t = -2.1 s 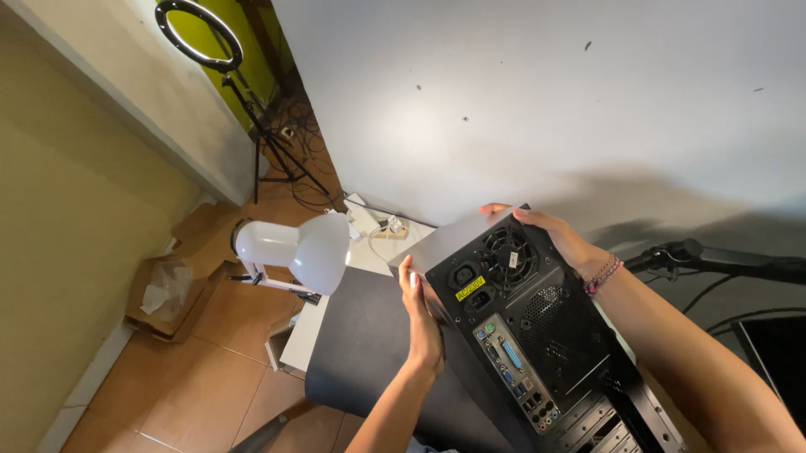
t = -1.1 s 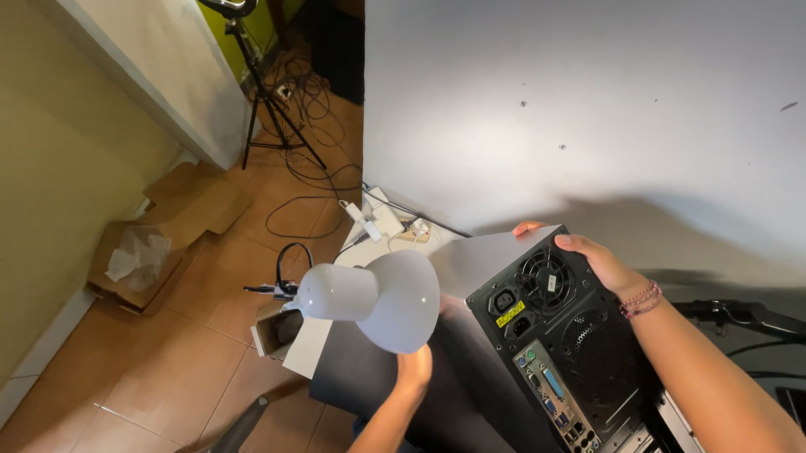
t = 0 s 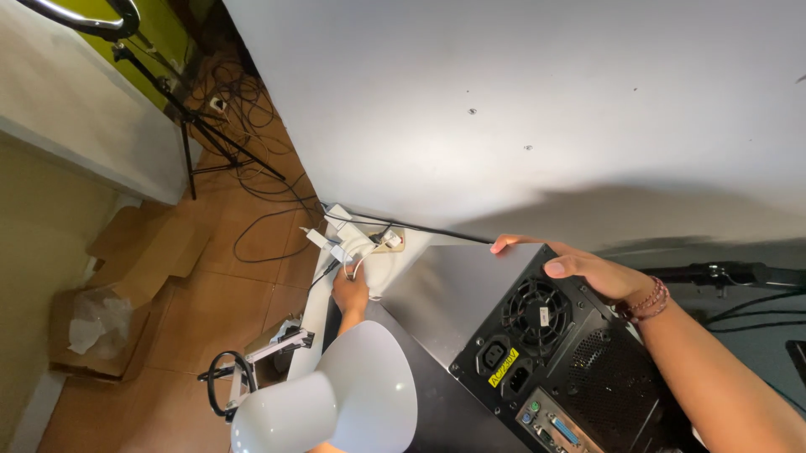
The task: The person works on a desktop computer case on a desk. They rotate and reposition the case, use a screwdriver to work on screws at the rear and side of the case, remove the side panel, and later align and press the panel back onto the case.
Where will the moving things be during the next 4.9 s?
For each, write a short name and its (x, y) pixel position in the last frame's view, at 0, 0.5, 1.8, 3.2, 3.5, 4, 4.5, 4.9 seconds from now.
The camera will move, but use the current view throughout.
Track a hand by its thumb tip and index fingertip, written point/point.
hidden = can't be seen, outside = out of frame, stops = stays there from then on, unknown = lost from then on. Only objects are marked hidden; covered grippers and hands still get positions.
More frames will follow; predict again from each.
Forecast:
black desktop computer case: (554, 371) (572, 398) (584, 419) (568, 429) outside (632, 446) (598, 416) (593, 412)
blue-handled screwdriver: hidden hidden hidden hidden hidden hidden outside (629, 451)
left hand: (362, 264)/(360, 270) (354, 273)/(340, 280) (348, 310)/(332, 307) (376, 348)/(367, 335) (395, 366)/(409, 338) (516, 394)/(433, 332) (523, 400)/(472, 348) (555, 417)/(496, 375)
right hand: (546, 268)/(501, 248) (526, 248)/(488, 243) (521, 239)/(484, 237) (511, 238)/(492, 235) (588, 344)/(579, 300) (724, 444)/(700, 425) (665, 408)/(656, 408) (627, 432)/(633, 441)

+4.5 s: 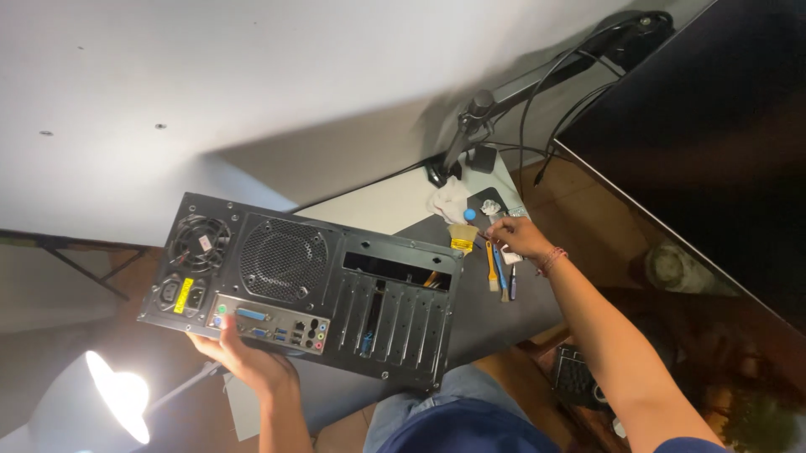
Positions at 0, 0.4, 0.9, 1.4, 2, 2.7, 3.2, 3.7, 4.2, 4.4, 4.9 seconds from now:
black desktop computer case: (302, 289) (295, 297) (312, 300) (323, 294) (321, 285) (339, 280) (340, 293) (338, 287) stops
blue-handled screwdriver: (513, 284) (526, 279) (494, 258) (410, 205) hidden hidden hidden (287, 189) (206, 172) (198, 167) (236, 157)
left hand: (230, 319)/(187, 308) (257, 314)/(201, 316) (253, 314)/(193, 325) (150, 343)/(119, 338) (122, 301)/(161, 267) (143, 288)/(193, 256) (113, 299)/(166, 259) (138, 301)/(120, 272) (127, 304)/(131, 281) (137, 302)/(133, 281) (115, 277)/(108, 260)
right hand: (492, 231)/(489, 236) (509, 267)/(525, 270) (492, 269)/(497, 264) (414, 197)/(397, 185) (444, 244)/(431, 240) (441, 255)/(447, 249) (470, 247)/(454, 246) (292, 171)/(285, 148) (228, 172)/(224, 163) (217, 162)/(217, 163) (246, 159)/(261, 134)

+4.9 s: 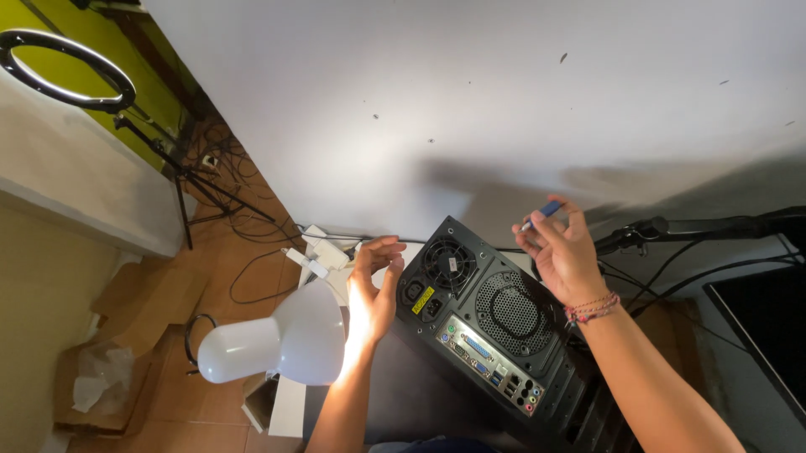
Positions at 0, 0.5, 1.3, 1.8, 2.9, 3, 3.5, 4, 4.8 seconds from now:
blue-handled screwdriver: (540, 215) (517, 232) (501, 239) (510, 231) (497, 234) (498, 231) (508, 235) (530, 219) (503, 222)
left hand: (393, 258)/(391, 241) (463, 269)/(456, 217) (479, 247)/(486, 212) (515, 239)/(521, 214) (507, 238)/(501, 217) (510, 237)/(503, 216) (490, 219)/(493, 205) (483, 248)/(487, 220) (504, 222)/(515, 198)
right hand: (538, 217)/(548, 201) (513, 237)/(530, 210) (496, 250)/(508, 213) (502, 246)/(527, 216) (490, 249)/(502, 225) (493, 247)/(503, 229) (496, 245)/(509, 234) (517, 226)/(522, 223) (496, 235)/(499, 219)

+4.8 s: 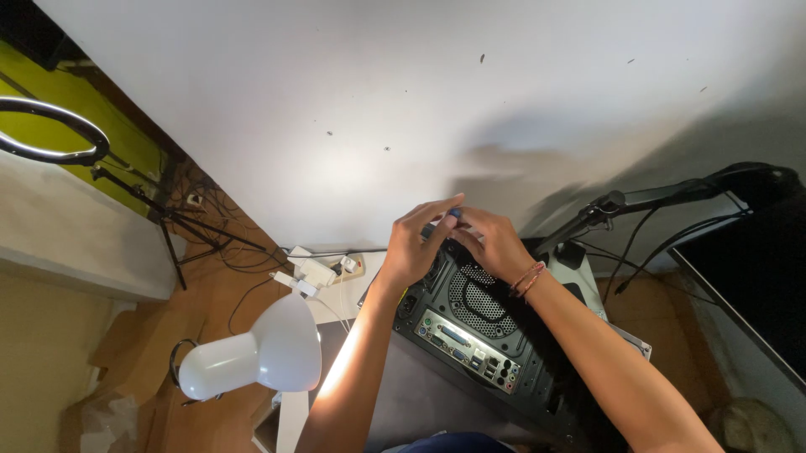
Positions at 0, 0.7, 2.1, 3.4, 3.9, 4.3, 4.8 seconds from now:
left hand: (452, 218)/(457, 195) (452, 222)/(444, 199) (455, 228)/(458, 201) (454, 221)/(445, 203) (454, 222)/(453, 206) (462, 221)/(451, 203) (456, 225)/(446, 213)

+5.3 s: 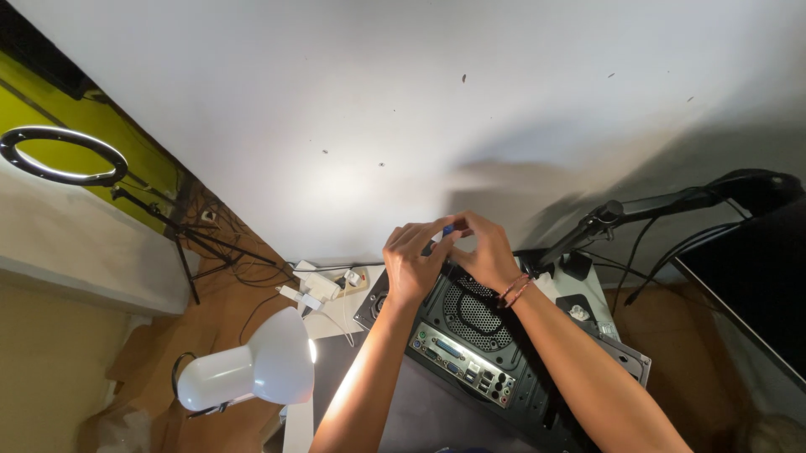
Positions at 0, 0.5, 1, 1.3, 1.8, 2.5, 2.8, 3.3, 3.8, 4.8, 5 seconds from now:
blue-handled screwdriver: (448, 233) (453, 232) (459, 225) (452, 230) (454, 228) (460, 230) (458, 230) (455, 230) (461, 230) (472, 218) (480, 219)
left hand: (454, 233)/(452, 219) (455, 231)/(459, 215) (455, 231)/(455, 205) (454, 231)/(454, 215) (455, 229)/(458, 209) (454, 233)/(461, 212) (460, 233)/(453, 218) (457, 232)/(456, 215) (458, 234)/(462, 215) (450, 250)/(446, 234) (451, 253)/(449, 239)
right hand: (443, 249)/(447, 227) (455, 248)/(455, 231) (458, 243)/(461, 230) (450, 247)/(452, 229) (452, 245)/(453, 223) (455, 246)/(457, 232) (456, 242)/(460, 226) (453, 246)/(455, 227) (454, 246)/(456, 230) (462, 225)/(462, 227) (470, 224)/(471, 226)

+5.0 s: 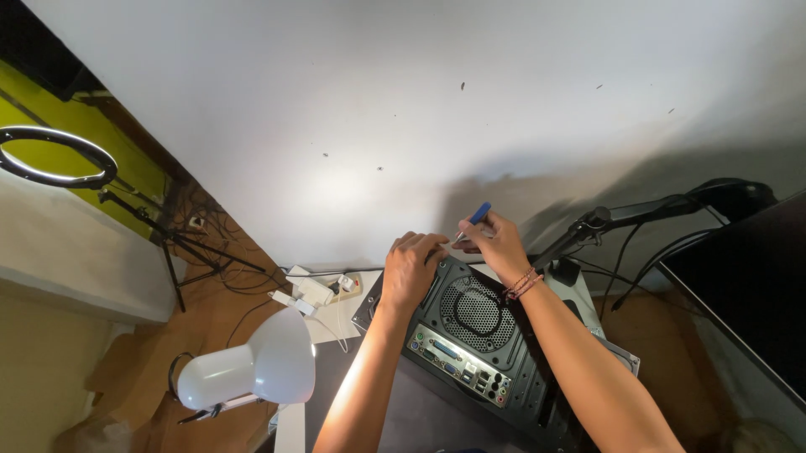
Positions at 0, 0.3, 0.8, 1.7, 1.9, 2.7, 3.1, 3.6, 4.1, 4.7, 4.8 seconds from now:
blue-handled screwdriver: (474, 220) (478, 224) (478, 223) (480, 221) (468, 230) (467, 267) (502, 287) (627, 316) (664, 347) (630, 368) (631, 368)
small metal screw: (448, 247) hidden hidden hidden (432, 253) (435, 244) (470, 265) hidden hidden hidden hidden
left hand: (445, 252)/(444, 238) (450, 253)/(449, 244) (454, 251)/(443, 249) (440, 231)/(428, 244) (429, 245)/(433, 253) (435, 250)/(437, 242) (454, 270)/(461, 257) (551, 333)/(550, 309) (614, 355)/(616, 327) (610, 347)/(605, 320) (609, 345)/(603, 322)
right hand: (463, 225)/(464, 227) (469, 228)/(467, 227) (469, 227)/(468, 225) (468, 226)/(468, 223) (461, 235)/(455, 233) (442, 262)/(440, 242) (474, 273)/(477, 263) (597, 311)/(600, 302) (643, 342)/(643, 341) (615, 367)/(619, 367) (614, 366)/(617, 369)

